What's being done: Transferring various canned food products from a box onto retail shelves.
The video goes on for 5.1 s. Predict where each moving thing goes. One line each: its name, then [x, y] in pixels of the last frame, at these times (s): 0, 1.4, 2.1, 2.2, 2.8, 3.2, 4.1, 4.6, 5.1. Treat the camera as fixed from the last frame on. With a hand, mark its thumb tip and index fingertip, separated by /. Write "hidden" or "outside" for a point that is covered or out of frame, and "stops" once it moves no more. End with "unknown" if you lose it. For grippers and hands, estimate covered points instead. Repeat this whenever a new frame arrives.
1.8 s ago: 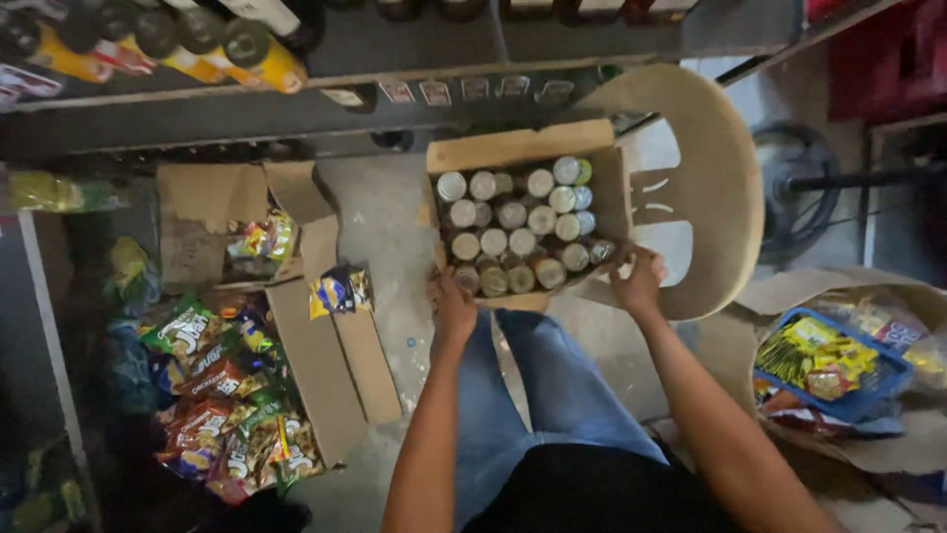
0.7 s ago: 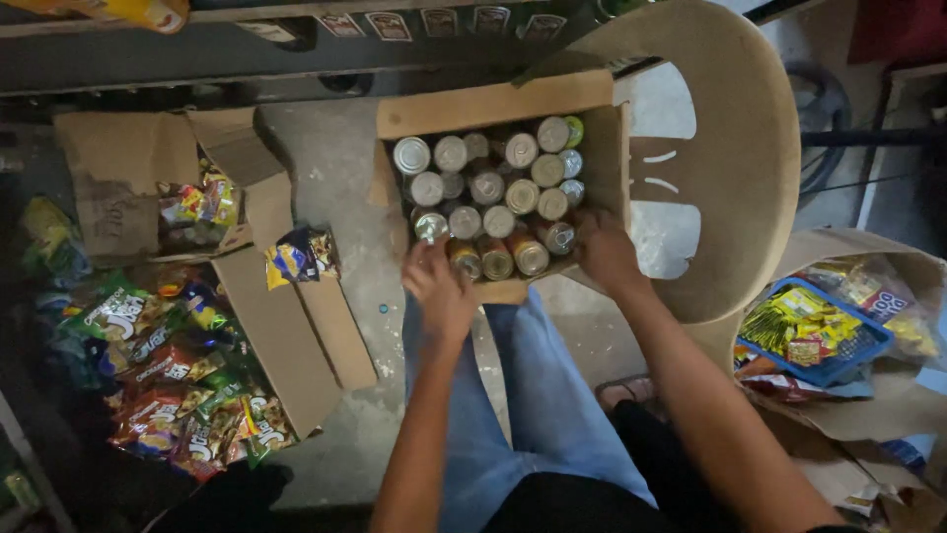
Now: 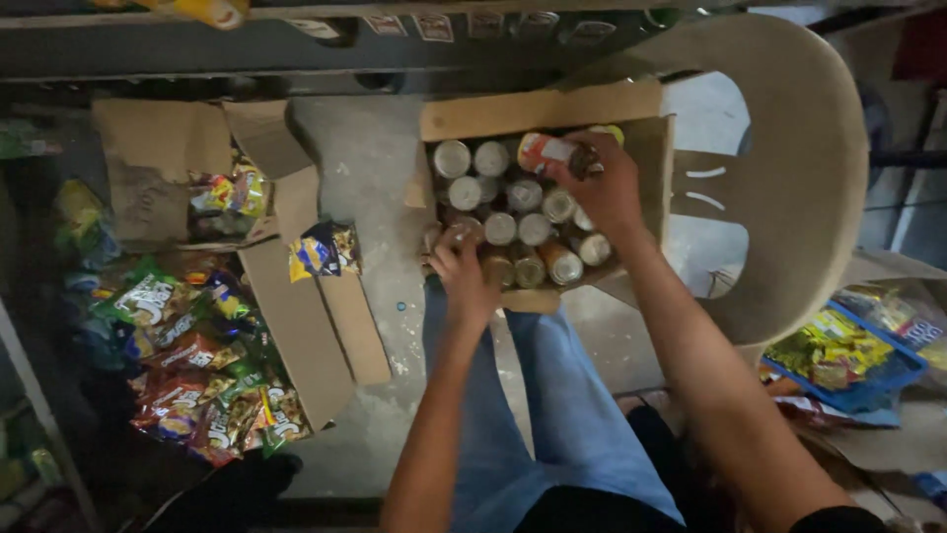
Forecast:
red Family's sardine can: [552, 155] [546, 163] [536, 137] [539, 143] outside hidden hidden hidden hidden
left hand: [494, 266]/[471, 231] [503, 261]/[502, 235] [527, 191]/[506, 146] [523, 187]/[494, 140] outside unknown
right hand: [553, 167]/[567, 138] [546, 230]/[546, 205] [525, 152]/[554, 128] [544, 153]/[568, 129] outside unknown

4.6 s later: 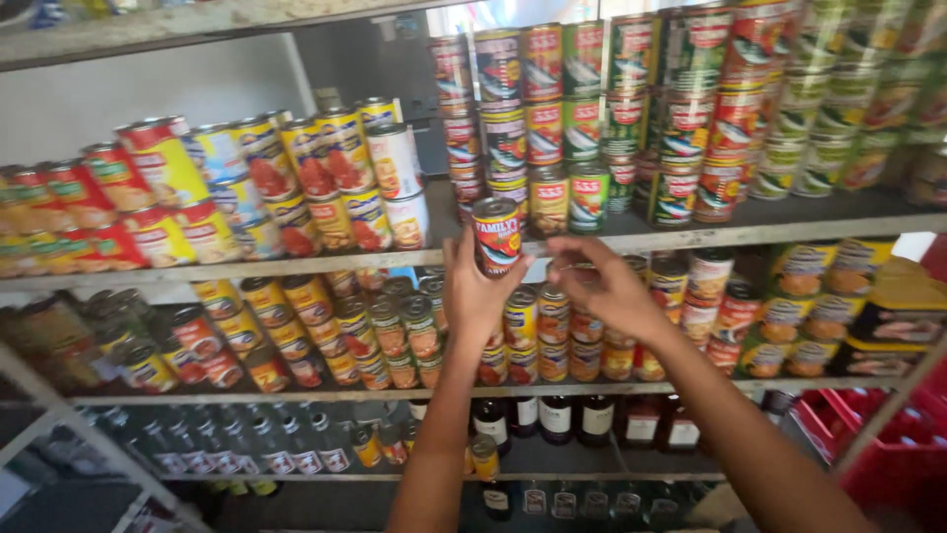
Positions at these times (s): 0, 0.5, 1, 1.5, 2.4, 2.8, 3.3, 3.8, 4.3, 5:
red Family's sardine can: [497, 235] [473, 199] [486, 192] stops
red Family's sardine can: hidden hidden hidden hidden outside outside outside [743, 529] [708, 428] [708, 275]
left hand: [529, 261]/[474, 219] [509, 224]/[450, 195] [500, 229]/[444, 190] [565, 335]/[549, 295] outside outside outside outside/[736, 530] [695, 436]/[683, 416] [705, 297]/[675, 259]
right hand: [561, 281]/[554, 244] [513, 254]/[503, 221] [519, 256]/[508, 233] [570, 337]/[561, 328] outside outside outside [765, 526]/[742, 504] [729, 446]/[712, 408] [727, 298]/[710, 269]

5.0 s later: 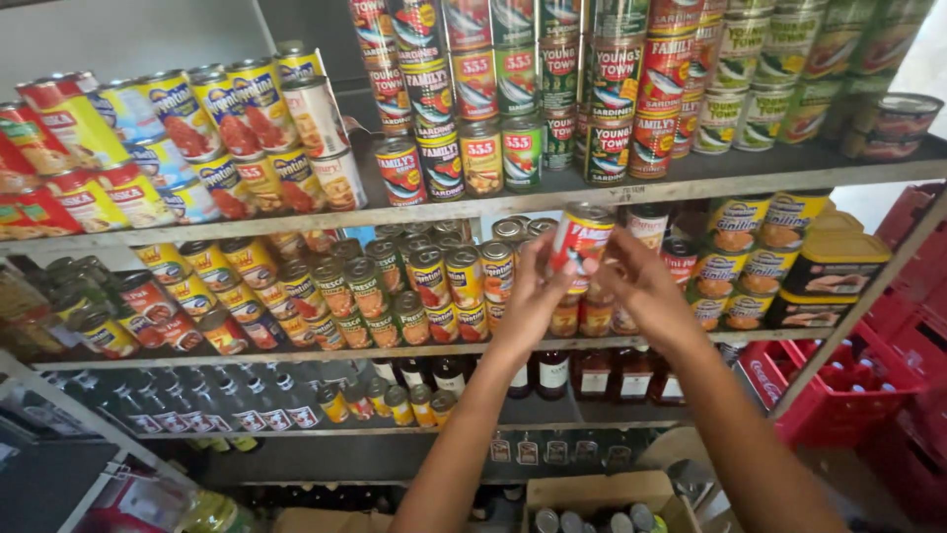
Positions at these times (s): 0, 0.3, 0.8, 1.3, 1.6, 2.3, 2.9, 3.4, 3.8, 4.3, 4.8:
red Family's sardine can: [400, 170] [400, 170] [400, 170] [400, 170] [400, 170] [393, 164] [538, 116] [716, 52] [681, 69] [694, 65] [712, 65]
red Family's sardine can: [580, 246] [657, 176] [688, 128] [681, 131] [699, 135] [699, 135] [699, 135] [679, 127] [683, 134] [692, 131] [697, 135]
left hand: [569, 266]/[557, 231] [652, 205]/[629, 163] [684, 159]/[676, 125] [669, 192]/[667, 145] [588, 188]/[589, 142] [413, 180]/[384, 153] [536, 141]/[514, 82] [696, 157]/[661, 135] [693, 159]/[663, 146] [700, 157]/[678, 142] [716, 157]/[670, 142]
right hand: [586, 267]/[584, 241] [665, 203]/[662, 167] [685, 137]/[706, 91] [672, 144]/[724, 89] [616, 146]/[640, 102] [412, 189]/[399, 149] [519, 145]/[544, 92] [716, 54]/[727, 26] [687, 67]/[687, 54] [685, 135]/[681, 110] [699, 104]/[694, 86]

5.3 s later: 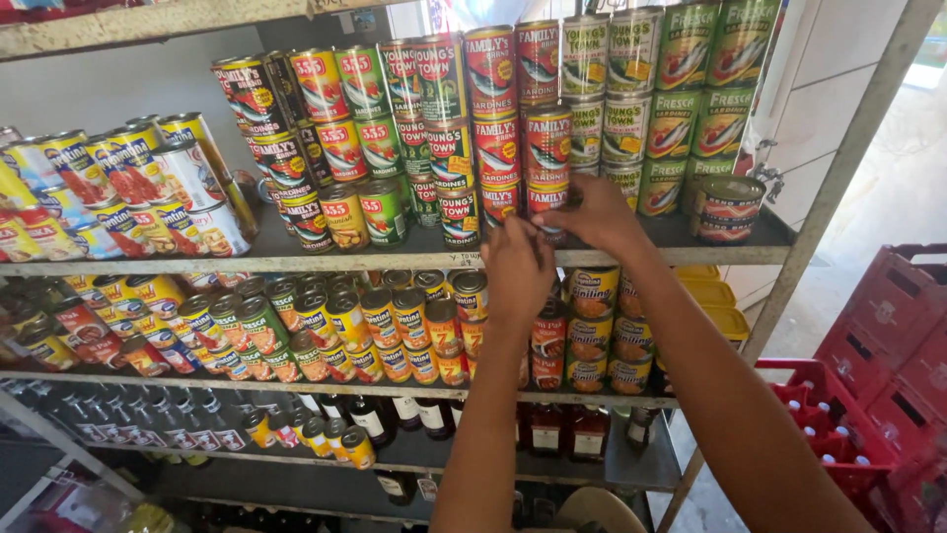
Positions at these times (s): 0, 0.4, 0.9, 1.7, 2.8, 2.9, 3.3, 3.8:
red Family's sardine can: [546, 206] [545, 202] hidden hidden hidden hidden [531, 194] [531, 194]
black Family's sardine can: hidden hidden hidden outside [552, 473] [536, 444] [420, 327] [274, 199]
left hand: [543, 240]/[529, 232] [542, 238]/[529, 233] [549, 414]/[550, 390] outside [553, 484]/[539, 441] [535, 455]/[522, 415] [419, 350]/[409, 299] [290, 214]/[262, 180]
right hand: [537, 220]/[548, 192] [536, 222]/[546, 191] [559, 401]/[565, 387] outside [562, 511]/[563, 470] [542, 487]/[548, 446] [422, 370]/[431, 323] [288, 237]/[282, 184]

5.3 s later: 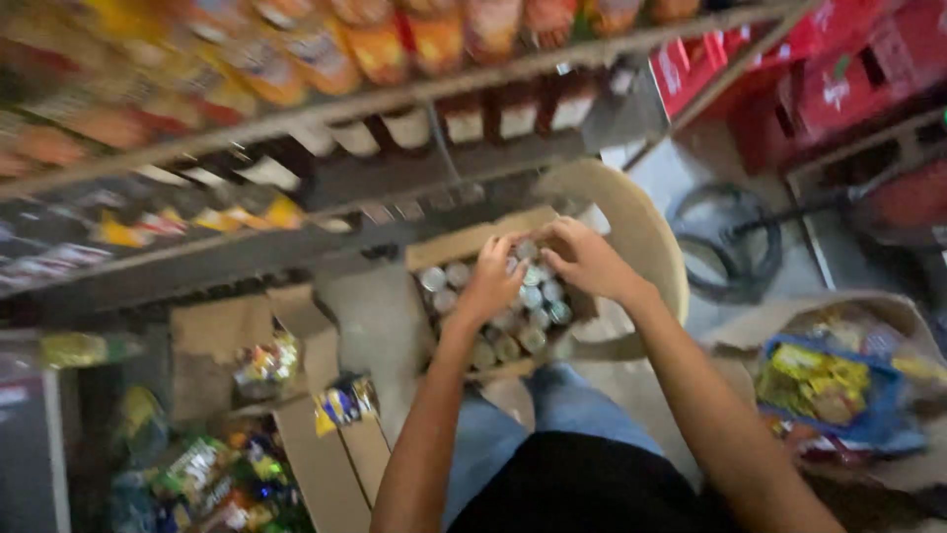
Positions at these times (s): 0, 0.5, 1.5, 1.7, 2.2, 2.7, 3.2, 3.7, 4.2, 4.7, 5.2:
dark red Young's Town can: hidden [534, 239] [534, 239] [539, 245] [552, 252] [552, 269] [553, 267] [557, 262] [549, 265] stops
dark red Young's Town can: hidden [514, 253] [514, 253] [520, 259] [514, 265] [529, 277] [519, 276] [519, 276] [519, 276] [519, 276] [522, 261]
dark red Young's Town can: hidden hidden hidden hidden hidden hidden hidden [493, 286] [541, 283] [498, 282] hidden
left hand: [527, 262]/[522, 234] [527, 305]/[513, 277] [514, 293]/[513, 268] [525, 282]/[508, 260] [510, 263]/[495, 247] [536, 267]/[509, 263] [488, 295]/[481, 265] [504, 318]/[477, 283] [505, 320]/[485, 294] [496, 276]/[485, 261] [523, 274]/[502, 254]
right hand: [547, 256]/[536, 238] [564, 294]/[560, 267] [565, 266]/[555, 245] [548, 253]/[550, 228] [561, 250]/[566, 233] [546, 271]/[546, 260] [555, 277]/[541, 251] [516, 304]/[487, 276] [546, 266]/[540, 255] [544, 261]/[551, 249] [550, 282]/[554, 236]

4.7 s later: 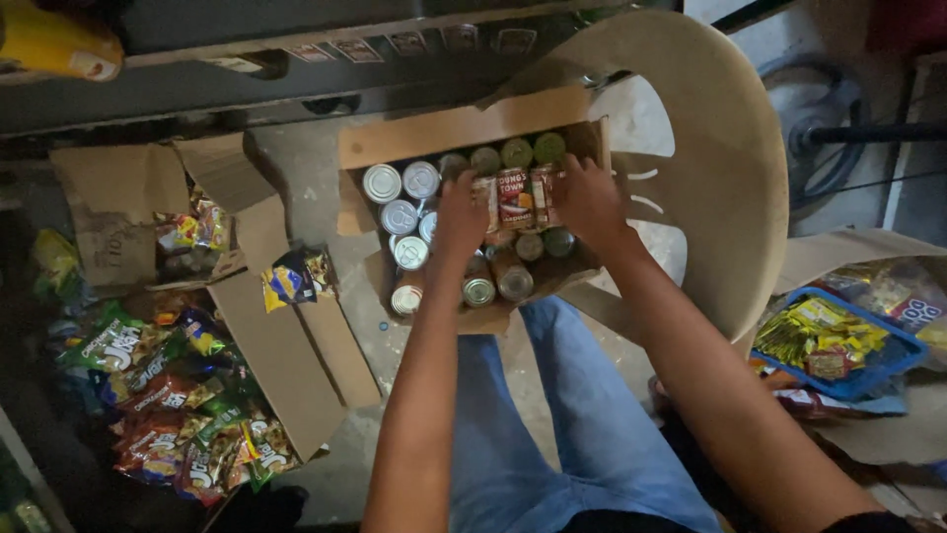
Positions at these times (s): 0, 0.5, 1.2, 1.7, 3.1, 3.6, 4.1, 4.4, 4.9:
dark red Young's Town can: [513, 197] [528, 172] hidden hidden hidden hidden hidden hidden hidden
left hand: [483, 194]/[470, 170] [520, 197]/[496, 162] unknown
right hand: [552, 184]/[565, 169] [557, 216]/[577, 148] unknown

